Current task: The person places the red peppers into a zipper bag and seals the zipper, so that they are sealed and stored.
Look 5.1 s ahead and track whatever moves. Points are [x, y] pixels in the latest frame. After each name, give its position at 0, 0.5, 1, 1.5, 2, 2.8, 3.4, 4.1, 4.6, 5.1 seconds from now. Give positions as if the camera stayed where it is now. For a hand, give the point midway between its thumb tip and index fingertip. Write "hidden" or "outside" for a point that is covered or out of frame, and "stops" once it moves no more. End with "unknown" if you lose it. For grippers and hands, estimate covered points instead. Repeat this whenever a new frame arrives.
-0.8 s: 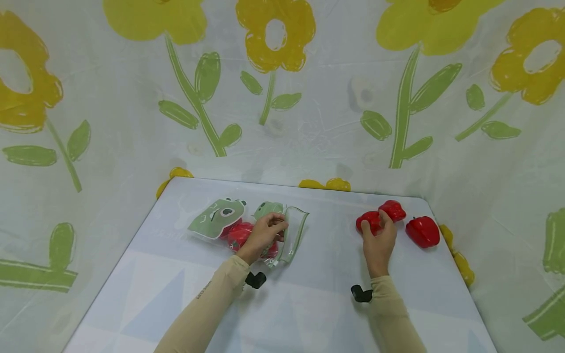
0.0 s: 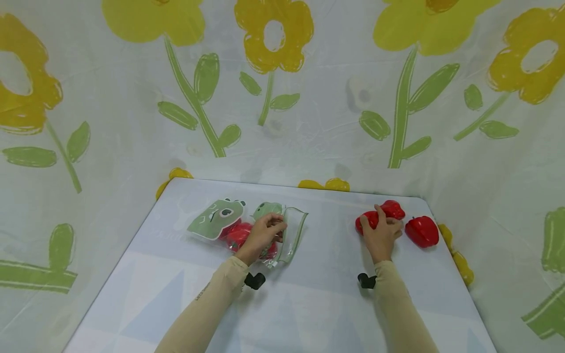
red bell pepper: [369, 224] [369, 223] [369, 226] [371, 228] [375, 231] [376, 233] [375, 233] [371, 233] [366, 234] [354, 237]
right hand: [370, 213] [368, 214] [367, 218] [371, 222] [381, 229] [378, 229] [379, 227] [376, 227] [372, 227] [359, 230]

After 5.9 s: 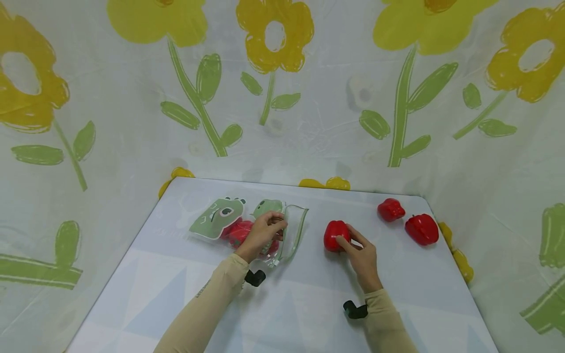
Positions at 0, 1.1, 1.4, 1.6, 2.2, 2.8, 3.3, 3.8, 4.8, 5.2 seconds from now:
red bell pepper: [337, 236] [316, 238] [309, 238] [306, 239] [296, 240] [291, 239] [289, 241] [284, 240] [278, 240] [276, 240]
right hand: [342, 231] [321, 233] [314, 233] [311, 234] [300, 234] [299, 235] [299, 238] [292, 238] [286, 240] [283, 241]

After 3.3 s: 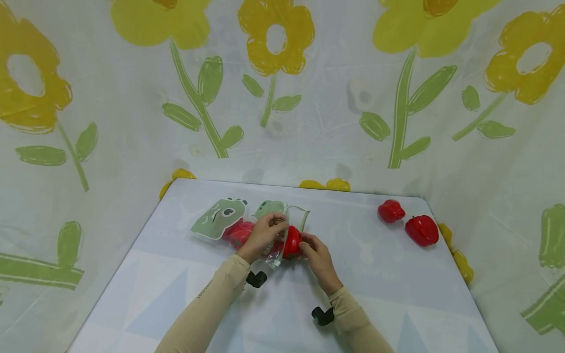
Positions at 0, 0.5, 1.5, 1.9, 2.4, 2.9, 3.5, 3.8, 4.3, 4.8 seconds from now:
red bell pepper: [290, 241] [285, 241] [279, 241] [277, 240] [275, 239] [273, 239] [275, 239] [274, 239] [276, 238] [279, 238]
right hand: [300, 239] [293, 239] [287, 240] [284, 242] [280, 242] [280, 242] [283, 240] [283, 240] [287, 240] [300, 235]

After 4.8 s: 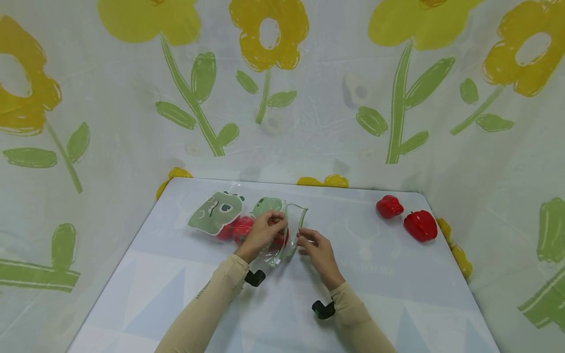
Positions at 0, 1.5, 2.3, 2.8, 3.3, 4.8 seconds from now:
large red bell pepper: [420, 226] [420, 226] [421, 226] [419, 225] [421, 225] [408, 213]
right hand: [298, 233] [422, 226] [433, 233] [430, 232] [432, 230] [418, 219]

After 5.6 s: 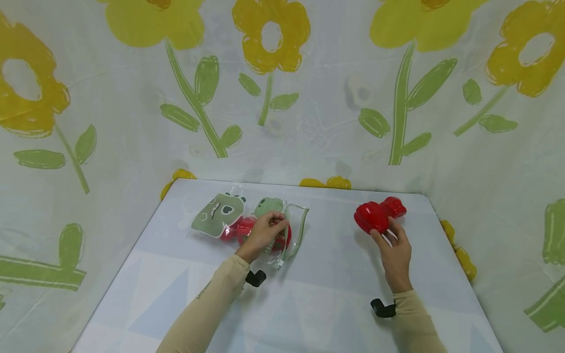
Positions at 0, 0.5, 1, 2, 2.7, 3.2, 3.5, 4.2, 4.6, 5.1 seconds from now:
large red bell pepper: [372, 218] [344, 223] [319, 230] [306, 226] [300, 229] [298, 230] [296, 229] [293, 224] [286, 220] [281, 216]
right hand: [381, 225] [354, 229] [329, 235] [315, 231] [309, 231] [309, 234] [306, 233] [299, 227] [294, 227] [289, 226]

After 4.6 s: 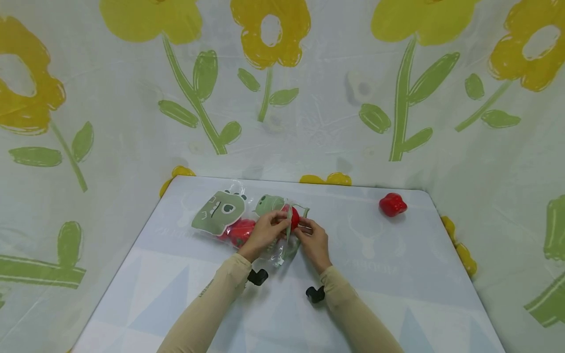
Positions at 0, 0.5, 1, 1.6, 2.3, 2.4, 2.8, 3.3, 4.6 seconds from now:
right hand: [294, 224] [290, 224] [293, 223] [327, 210] [389, 200] [395, 197] [394, 198] [391, 201] [400, 206]

